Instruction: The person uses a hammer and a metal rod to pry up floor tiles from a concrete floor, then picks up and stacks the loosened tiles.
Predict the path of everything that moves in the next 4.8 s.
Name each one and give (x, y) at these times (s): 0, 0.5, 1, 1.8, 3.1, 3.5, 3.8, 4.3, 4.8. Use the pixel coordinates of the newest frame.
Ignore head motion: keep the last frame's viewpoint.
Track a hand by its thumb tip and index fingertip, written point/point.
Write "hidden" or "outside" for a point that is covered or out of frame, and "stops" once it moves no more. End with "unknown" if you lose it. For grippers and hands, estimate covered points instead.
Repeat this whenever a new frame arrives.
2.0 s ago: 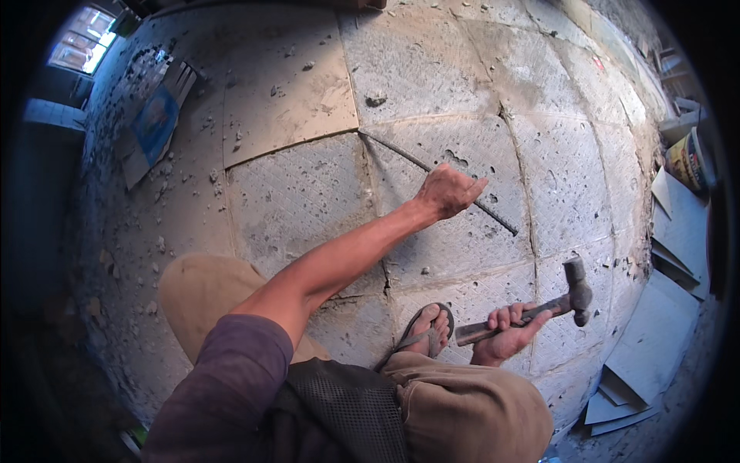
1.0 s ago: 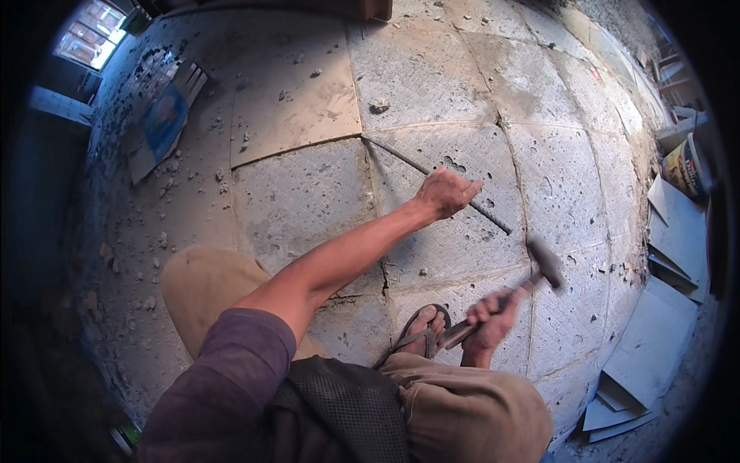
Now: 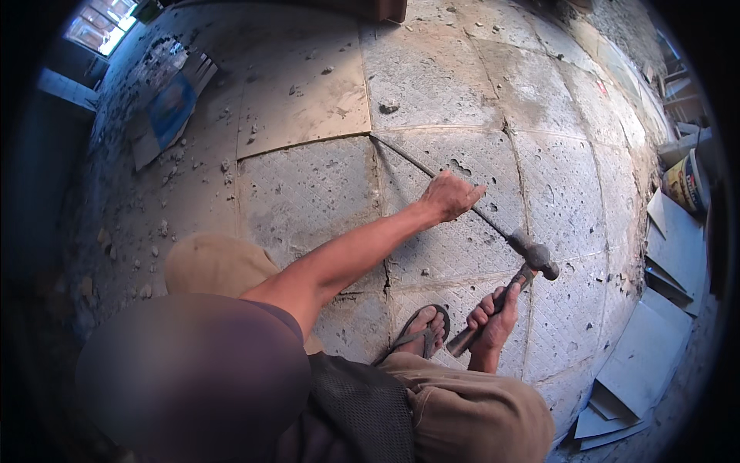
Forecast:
hammer: (511, 289) (520, 295) (507, 301) (501, 287) (497, 297) (507, 308) (481, 296) (506, 299) (483, 294)
metal rod: (444, 185) (437, 186) (439, 186) (437, 187) (435, 187) (435, 188) (429, 191) (433, 144) (279, 37)
left hand: (486, 189)/(459, 205) (483, 209)/(472, 197) (483, 210)/(479, 194) (481, 210)/(476, 193) (477, 213)/(471, 194) (476, 216)/(470, 198) (471, 227)/(462, 211) (486, 160)/(467, 152) outside
right hand: (522, 286)/(500, 299) (532, 296)/(509, 304) (519, 302)/(498, 307) (518, 286)/(496, 294) (521, 293)/(498, 300) (528, 302)/(506, 308) (501, 289)/(481, 300) (498, 302)/(495, 315) (482, 303)/(497, 303)

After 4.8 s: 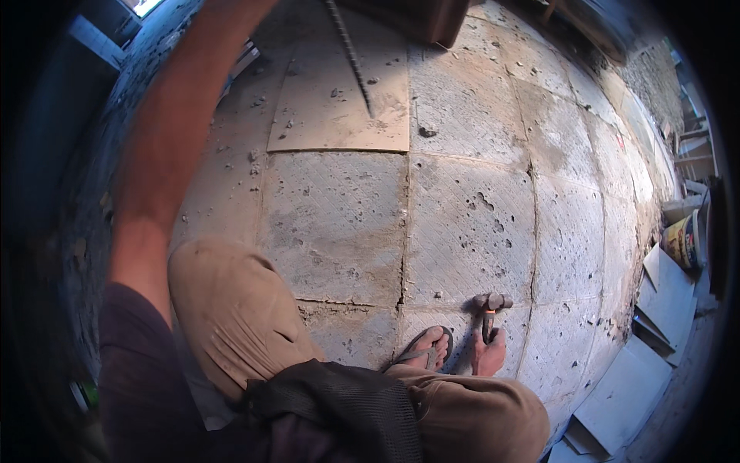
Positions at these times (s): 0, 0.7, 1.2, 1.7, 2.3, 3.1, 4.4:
metal rod: (345, 41) (97, 199) (77, 185) (83, 185) (85, 186) (119, 127) (186, 398)
beige square floor tile: (343, 98) (341, 100) (333, 100) (327, 99) (319, 88) (290, 35) hidden
left hand: outside (45, 127)/(91, 147) (46, 137)/(91, 147) (57, 138)/(102, 144) (51, 150)/(99, 139) (123, 84)/(164, 96) (385, 248)/(279, 323)
right hand: (481, 328)/(495, 329) (397, 133)/(414, 123) (391, 136)/(406, 142) (337, 153)/(343, 129) (334, 137)/(321, 107) (321, 23)/(333, 20) unknown

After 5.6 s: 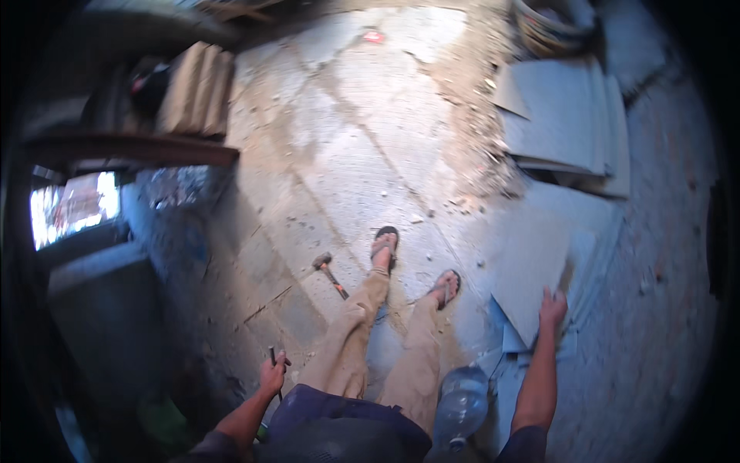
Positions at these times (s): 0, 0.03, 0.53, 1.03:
metal rod: (276, 374) (279, 373) (308, 402) (348, 425)
beige square floor tile: (532, 272) (534, 267) (545, 254) (519, 280)
left hand: (280, 353)/(286, 365) (284, 355)/(290, 368) (310, 379)/(318, 390) (346, 414)/(357, 421)
right hand: (546, 281)/(553, 283) (547, 285)/(554, 287) (567, 292)/(575, 292) (468, 319)/(472, 316)

